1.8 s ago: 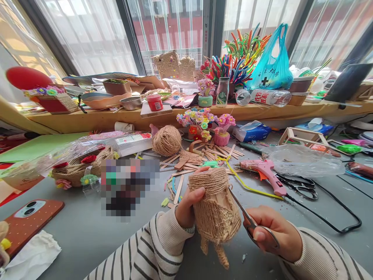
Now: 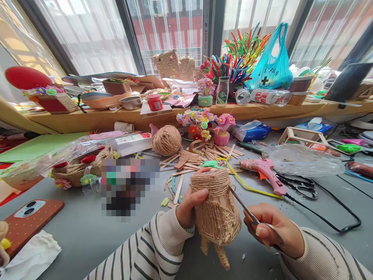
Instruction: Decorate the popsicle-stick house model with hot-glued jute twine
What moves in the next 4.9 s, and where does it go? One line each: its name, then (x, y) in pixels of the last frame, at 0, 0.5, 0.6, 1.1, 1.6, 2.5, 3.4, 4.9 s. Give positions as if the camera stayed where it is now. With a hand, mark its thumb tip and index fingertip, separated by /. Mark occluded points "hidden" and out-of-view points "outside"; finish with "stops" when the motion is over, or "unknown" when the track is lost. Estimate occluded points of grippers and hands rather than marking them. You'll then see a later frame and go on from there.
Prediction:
twine-wrapped popsicle-stick house model: (216, 208) (215, 205) (212, 200) (201, 185) (202, 186) (203, 186) (219, 213) (219, 206)
small silver scissors: hidden (257, 211) (260, 203) (259, 189) (245, 196) (236, 206) stops
cut length of jute twine: hidden hidden (235, 179) (234, 192) (234, 192) (241, 193) (245, 188) (245, 200)
left hand: (205, 192)/(211, 168) (203, 187)/(215, 173) (199, 182)/(215, 176) (187, 168)/(202, 164) (187, 169)/(200, 167) (190, 170)/(204, 170) (214, 195)/(217, 177) (216, 187)/(214, 175)
right hand: (257, 232)/(264, 236) (259, 221)/(264, 229) (260, 209)/(262, 221) (277, 183)/(254, 207) (233, 203)/(243, 202) (250, 195)/(247, 194) (251, 185)/(244, 185) (255, 202)/(246, 195)

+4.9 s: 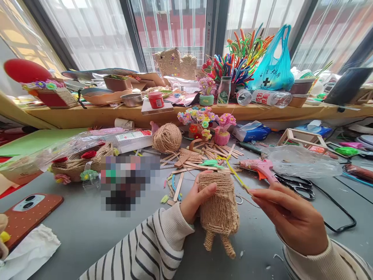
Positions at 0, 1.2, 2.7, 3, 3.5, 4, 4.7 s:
twine-wrapped popsicle-stick house model: (219, 203) (219, 205) (222, 213) stops
cut length of jute twine: (246, 198) (233, 195) (242, 199) stops
left hand: (216, 184)/(214, 173) (220, 192)/(212, 173) (215, 202)/(218, 172) stops
right hand: (254, 200)/(247, 193) (245, 198)/(240, 196) (247, 202)/(246, 205) (247, 201)/(245, 204) (246, 200)/(245, 202) (245, 201)/(247, 205) (245, 201)/(249, 206)

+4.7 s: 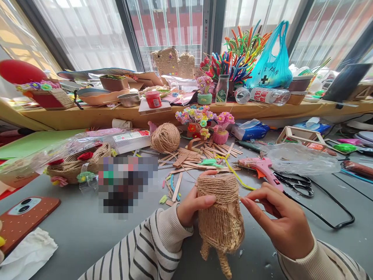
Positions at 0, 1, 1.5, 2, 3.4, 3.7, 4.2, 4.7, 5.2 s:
twine-wrapped popsicle-stick house model: (220, 213) (210, 215) (215, 215) (215, 217) (215, 219) (215, 219) (215, 219) (215, 217) (216, 208)
cut length of jute twine: (239, 199) (235, 220) (240, 203) (240, 203) (240, 205) (240, 205) (240, 204) (239, 203) (237, 200)
left hand: (214, 200)/(217, 174) (195, 182)/(222, 183) (201, 186)/(217, 195) (200, 189)/(222, 198) (205, 193)/(222, 197) (206, 193)/(222, 198) (205, 192)/(222, 199) (204, 191)/(223, 198) (207, 186)/(227, 187)
right hand: (244, 201)/(247, 205) (254, 227)/(247, 227) (255, 209)/(253, 203) (254, 209)/(251, 207) (252, 210)/(249, 207) (252, 210)/(249, 207) (252, 209)/(249, 206) (252, 208)/(250, 206) (247, 210)/(244, 199)

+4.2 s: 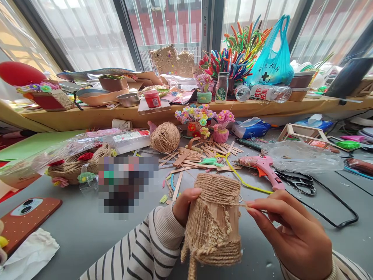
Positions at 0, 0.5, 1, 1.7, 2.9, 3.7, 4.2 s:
twine-wrapped popsicle-stick house model: (215, 219) (215, 217) (216, 208) (217, 206) (216, 201) (197, 180) (201, 185)
cut length of jute twine: (240, 205) (239, 203) (236, 200) (238, 197) (255, 215) (249, 215) (249, 215)
left hand: (204, 192)/(222, 199) (203, 191)/(223, 197) (206, 186)/(227, 187) (212, 186)/(223, 176) (209, 180)/(215, 173) (181, 162)/(200, 160) (189, 165)/(204, 165)
right hand: (252, 209)/(249, 207) (252, 208)/(250, 207) (247, 210)/(244, 199) (251, 203)/(244, 203) (264, 186)/(260, 188) (249, 180)/(249, 186) (263, 173)/(267, 172)

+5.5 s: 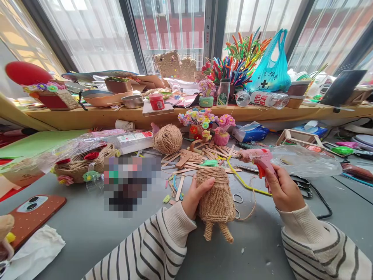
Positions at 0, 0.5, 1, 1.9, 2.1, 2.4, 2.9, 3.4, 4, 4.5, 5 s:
pink hot glue gun: (261, 159) (268, 164) (269, 164) (268, 171) (267, 171) (268, 172) (269, 171) (270, 171) (270, 171) stops
left hand: (213, 179)/(212, 171) (214, 179)/(211, 172) (214, 179)/(211, 172) (221, 186)/(212, 172) (221, 187)/(212, 172) (221, 186)/(211, 172) (221, 186)/(211, 172) (221, 186)/(211, 172) (221, 186)/(211, 171) (219, 185)/(210, 171) (218, 184)/(210, 171)
right hand: (265, 171)/(261, 167) (259, 176)/(270, 167) (260, 176)/(271, 169) (259, 179)/(273, 172) (260, 179)/(274, 174) (261, 179)/(273, 174) (262, 180)/(273, 178) (262, 179)/(272, 178) (264, 180)/(274, 181) (266, 179)/(277, 180) (265, 180)/(277, 182)

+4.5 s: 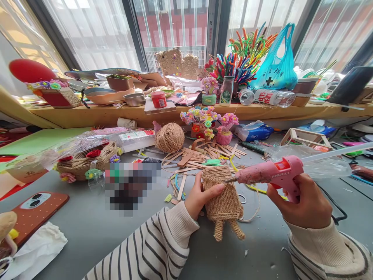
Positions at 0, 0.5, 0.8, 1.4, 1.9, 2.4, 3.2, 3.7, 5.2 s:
twine-wrapped popsicle-stick house model: (222, 195) (222, 194) (222, 193) (221, 192) (220, 191) (219, 190) stops
left hand: (223, 185)/(213, 171) (222, 184)/(213, 170) (222, 183)/(213, 170) (221, 182)/(213, 171) (219, 181)/(213, 170) (217, 179)/(211, 165) (215, 178)/(209, 164) stops

